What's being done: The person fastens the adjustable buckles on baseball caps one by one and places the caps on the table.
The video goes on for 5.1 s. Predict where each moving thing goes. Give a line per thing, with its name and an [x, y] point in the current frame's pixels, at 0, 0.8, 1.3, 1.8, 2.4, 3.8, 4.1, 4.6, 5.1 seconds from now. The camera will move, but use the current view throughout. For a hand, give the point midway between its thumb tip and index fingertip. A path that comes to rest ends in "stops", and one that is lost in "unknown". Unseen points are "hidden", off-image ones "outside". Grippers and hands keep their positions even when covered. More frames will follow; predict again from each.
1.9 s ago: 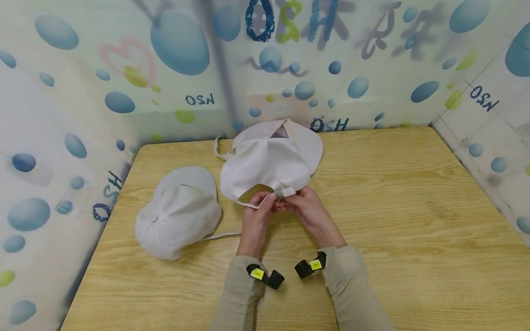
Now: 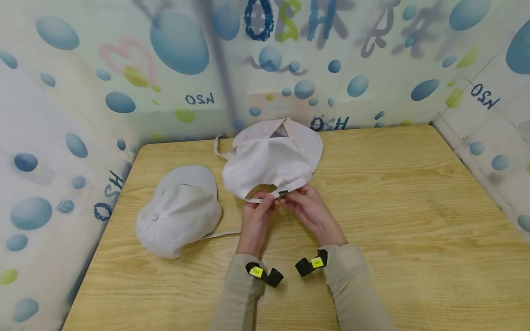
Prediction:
right hand: [281, 190] [287, 186] [287, 187] [285, 189] [281, 190] [275, 193] [275, 193] [278, 192] [296, 174]

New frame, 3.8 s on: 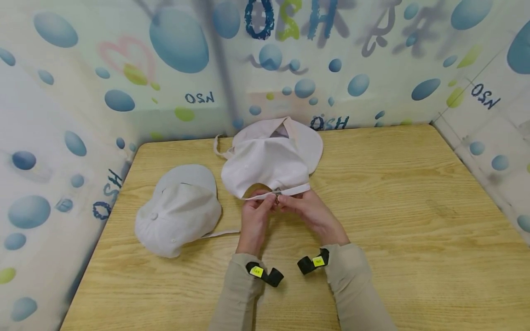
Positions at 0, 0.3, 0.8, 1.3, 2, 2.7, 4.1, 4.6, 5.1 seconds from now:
white baseball cap with black lettering: [265, 165] [265, 164] [266, 164] [273, 164] [284, 179] [297, 182] [367, 191] [372, 188] [374, 187]
left hand: [268, 195] [269, 195] [268, 195] [262, 189] [246, 179] [264, 179] [338, 205] stops
right hand: [275, 193] [275, 192] [278, 191] [296, 174] [316, 171] [329, 171] unknown

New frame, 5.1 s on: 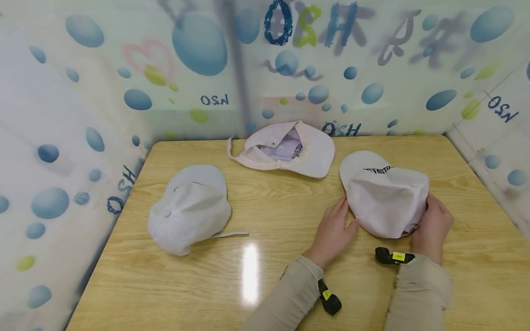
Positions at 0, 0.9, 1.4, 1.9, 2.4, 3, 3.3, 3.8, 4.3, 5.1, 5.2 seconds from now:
pale pink baseball cap with black lettering: [287, 149] [287, 149] [287, 149] [287, 149] [287, 149] [287, 149] [282, 155] [277, 156] [277, 151] [289, 151] [290, 150]
left hand: [349, 207] [323, 192] [288, 182] [278, 177] [282, 178] [284, 178] [286, 178] [284, 179] stops
right hand: [422, 192] [445, 175] [357, 161] [325, 172] [322, 175] [316, 178] [311, 182] [313, 182] [320, 176] [313, 180] [310, 181]

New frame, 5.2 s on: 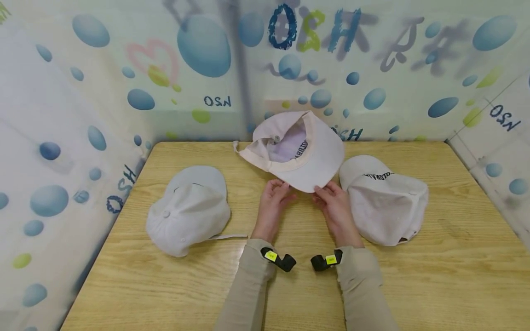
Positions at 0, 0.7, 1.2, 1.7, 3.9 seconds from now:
pale pink baseball cap with black lettering: [295, 151] [301, 150] [305, 149] [307, 151] [300, 189]
left hand: [282, 184] [276, 179] [273, 181] [273, 183] [257, 179]
right hand: [311, 184] [316, 182] [322, 179] [324, 177] unknown

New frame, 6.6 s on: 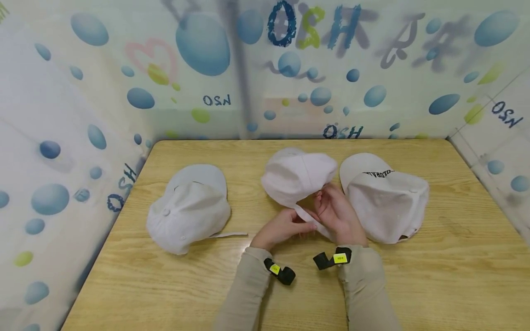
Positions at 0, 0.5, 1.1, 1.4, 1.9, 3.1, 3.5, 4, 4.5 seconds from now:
pale pink baseball cap with black lettering: [298, 176] [296, 174] [295, 172] [292, 169] [289, 165] [290, 167] [291, 160] [291, 156] [290, 154]
left hand: [313, 224] [303, 212] [284, 202] [278, 197] [272, 194] [296, 194] [290, 189] [285, 184] [293, 173]
right hand: [316, 186] [316, 185] [314, 185] [314, 185] [311, 184] [312, 182] [314, 179] [309, 176] [305, 173]

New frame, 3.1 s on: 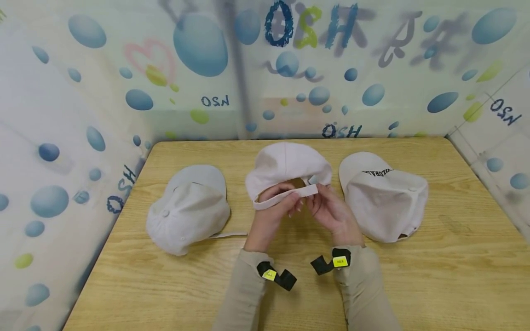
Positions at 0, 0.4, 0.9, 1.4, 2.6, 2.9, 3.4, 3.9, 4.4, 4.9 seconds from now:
pale pink baseball cap with black lettering: [288, 166] [289, 159] [289, 156] [288, 154] [293, 149] [297, 150] [293, 148] [293, 149] [298, 146] [296, 145]
left hand: [294, 194] [288, 189] [283, 184] [291, 173] [289, 168] [288, 169] [285, 169] [286, 171] [287, 170] [282, 170]
right hand: [311, 181] [312, 178] [308, 176] [303, 173] [304, 165] [306, 164] [304, 167] stops

